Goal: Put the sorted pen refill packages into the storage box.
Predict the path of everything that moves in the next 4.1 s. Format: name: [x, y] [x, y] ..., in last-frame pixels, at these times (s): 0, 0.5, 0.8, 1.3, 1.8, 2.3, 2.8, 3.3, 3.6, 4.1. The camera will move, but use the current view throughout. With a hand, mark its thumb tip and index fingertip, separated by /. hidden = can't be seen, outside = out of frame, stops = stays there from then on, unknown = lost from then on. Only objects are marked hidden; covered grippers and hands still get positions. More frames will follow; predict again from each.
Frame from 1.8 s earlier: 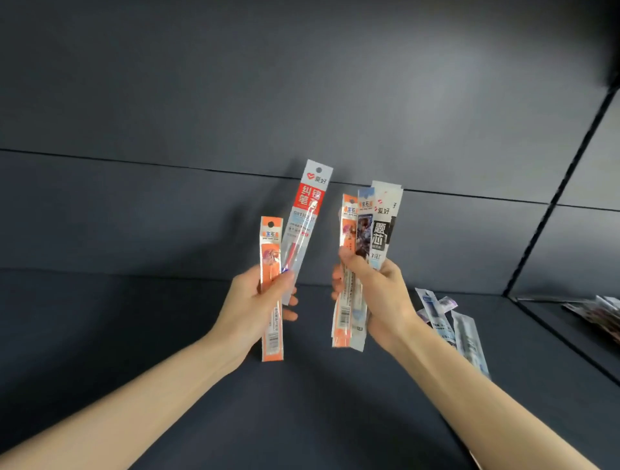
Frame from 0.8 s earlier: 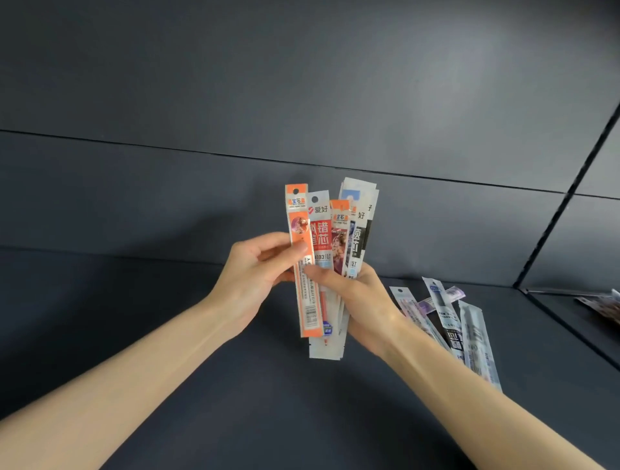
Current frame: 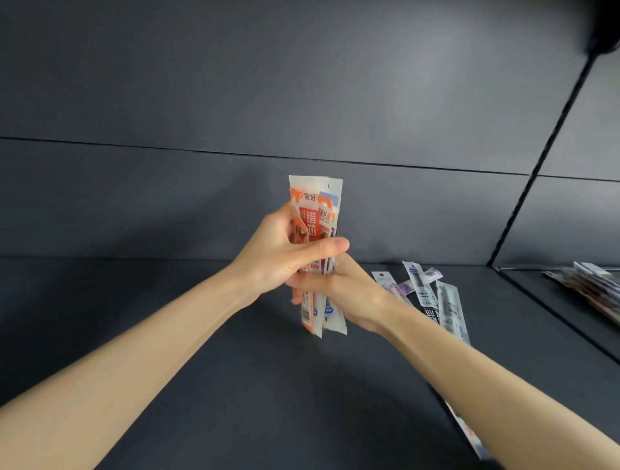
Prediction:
bundle of pen refill packages: [318, 255] [503, 283] [535, 296] [535, 302] [558, 287] [476, 275] [460, 247] [473, 261] [471, 266] [504, 254]
small bunch of clear refill packages: [431, 305] [431, 305] [452, 321] [440, 306] [464, 304] [441, 294] [424, 250] [383, 253] [399, 270] [394, 260]
left hand: [346, 241]/[333, 222] [435, 290]/[424, 288] [486, 335]/[417, 311] [457, 341]/[427, 326] [485, 341]/[454, 333] [442, 304]/[444, 290] [438, 234]/[437, 236] [382, 205]/[397, 214] [441, 238]/[436, 239] [444, 269]/[435, 264]
right hand: [286, 278]/[288, 282] [465, 289]/[474, 294] [501, 308]/[508, 308] [505, 308]/[504, 304] [520, 292]/[521, 284] [460, 310]/[449, 283] [431, 251]/[428, 240] [446, 258]/[435, 254] [444, 264]/[431, 255] [485, 226]/[470, 255]

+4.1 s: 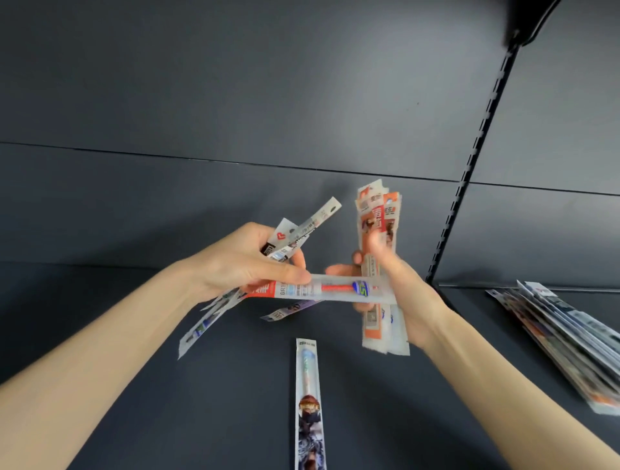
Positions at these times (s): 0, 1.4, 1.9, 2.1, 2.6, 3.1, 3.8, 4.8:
bundle of pen refill packages: [381, 267] [359, 283] [349, 282] [343, 285] [385, 266] [389, 274] [377, 294] [368, 266]
small bunch of clear refill packages: [259, 271] [299, 270] [288, 271] [305, 279] hidden hidden hidden hidden
purple cartoon pen refill package: [295, 308] [295, 308] [295, 308] [295, 308] [295, 308] [319, 304] [335, 267] [354, 226]
blue cartoon pen refill package: [310, 415] [310, 415] [310, 415] [310, 415] [310, 415] [310, 415] [309, 416] [360, 252]
left hand: [311, 283]/[301, 277] [309, 231]/[322, 223] [299, 235]/[306, 220] [313, 244]/[312, 215] [313, 269]/[310, 264] [303, 294]/[305, 302] [310, 371]/[325, 333] [311, 243]/[321, 241]
right hand: [356, 235]/[350, 268] [316, 280]/[314, 281] [319, 283]/[314, 268] [313, 283]/[303, 262] [350, 272]/[358, 269] [354, 275]/[354, 276] [338, 298]/[336, 288] [329, 274]/[337, 263]

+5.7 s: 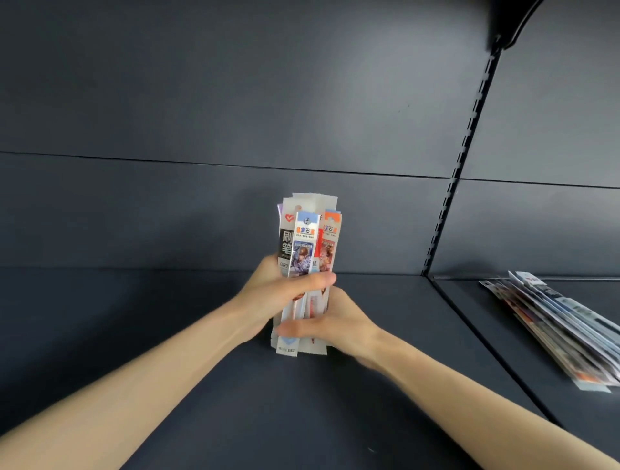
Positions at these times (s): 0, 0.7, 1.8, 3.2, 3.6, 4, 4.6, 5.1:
bundle of pen refill packages: [306, 273] [568, 308] [564, 313] [600, 310] [599, 305] [586, 305] [595, 305] outside
purple cartoon pen refill package: hidden [531, 259] [524, 285] hidden hidden hidden hidden hidden
blue cartoon pen refill package: [298, 281] outside [613, 303] outside outside outside outside outside
left hand: [335, 276]/[333, 259] [590, 277]/[587, 275] [534, 258]/[527, 278] outside/[598, 294] outside/[570, 287] [613, 274]/[536, 282] outside/[579, 286] outside
right hand: [280, 329]/[281, 315] [551, 349]/[538, 319] [582, 321]/[556, 292] [614, 339]/[572, 296] [616, 338]/[578, 289] [612, 338]/[572, 292] [607, 336]/[570, 292] outside

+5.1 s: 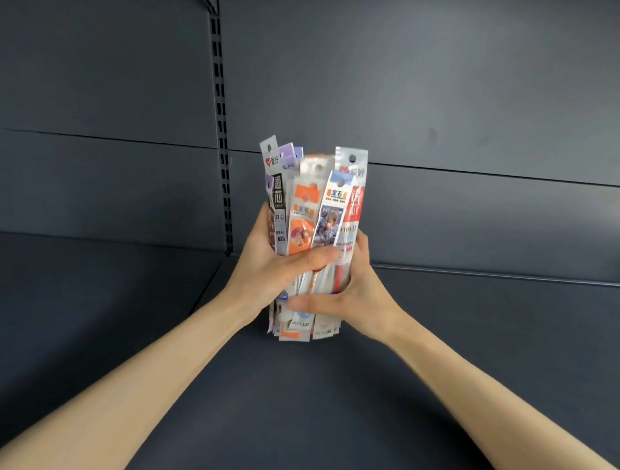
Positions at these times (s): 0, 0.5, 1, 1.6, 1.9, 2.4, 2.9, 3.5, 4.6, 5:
bundle of pen refill packages: [312, 244] [316, 257] [316, 261] [317, 264] [318, 260] [319, 254] [547, 329] outside outside outside
blue cartoon pen refill package: [321, 250] [322, 270] [321, 274] [314, 275] [312, 272] [316, 265] [543, 343] outside outside outside
left hand: [341, 261]/[311, 208] [342, 292]/[327, 236] [334, 289]/[315, 227] [337, 291]/[328, 244] [335, 289]/[327, 246] [335, 268]/[333, 241] [597, 354]/[580, 309] outside outside outside
right hand: [286, 303]/[310, 217] [294, 310]/[316, 237] [304, 308]/[327, 245] [292, 311]/[308, 247] [295, 302]/[309, 251] [301, 290]/[312, 243] [520, 384]/[510, 305] outside outside outside

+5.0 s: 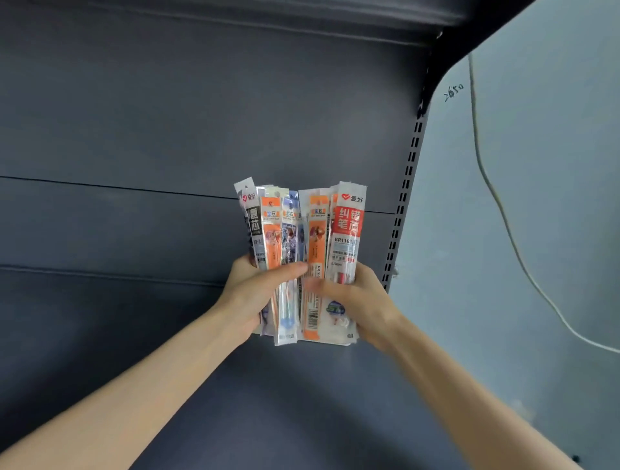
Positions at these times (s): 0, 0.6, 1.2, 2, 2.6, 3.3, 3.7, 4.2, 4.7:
bundle of pen refill packages: [303, 264] [287, 244] [202, 282] [223, 238] [262, 258] [271, 283] [270, 287] [274, 289] [277, 285]
blue cartoon pen refill package: [289, 268] [254, 251] [222, 292] [269, 247] [292, 265] [291, 304] [293, 305] [298, 307] [300, 307]
left hand: [306, 267]/[300, 255] [271, 250]/[264, 239] [240, 290]/[242, 286] [287, 238]/[290, 230] [266, 239]/[255, 222] [272, 280]/[282, 268] [269, 275]/[269, 290] [275, 269]/[270, 284] [266, 250]/[266, 261]
right hand: [306, 282]/[305, 263] [305, 262]/[308, 239] [303, 311]/[296, 293] [258, 287]/[254, 269] [310, 297]/[302, 270] [301, 286]/[295, 276] [301, 288]/[292, 288] [305, 285]/[302, 287] [319, 266]/[328, 255]

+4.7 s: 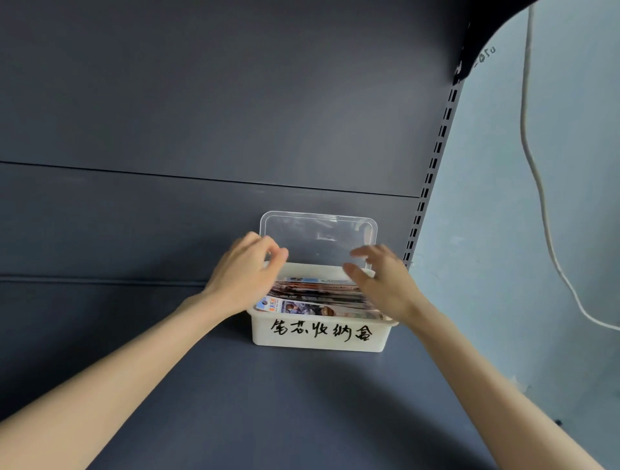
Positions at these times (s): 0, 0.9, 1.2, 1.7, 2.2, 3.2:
clear plastic box lid: [318, 242] [322, 291] [319, 289] [308, 280] stops
left hand: [281, 244]/[278, 257] [258, 266]/[266, 285] [271, 272]/[277, 273] [261, 282]/[272, 264] [268, 270]/[264, 253] [271, 268]/[268, 254]
right hand: [343, 261]/[349, 248] [376, 273]/[385, 277] [367, 286]/[368, 282] [355, 274]/[349, 262] [347, 277]/[343, 263] [343, 280]/[340, 264]

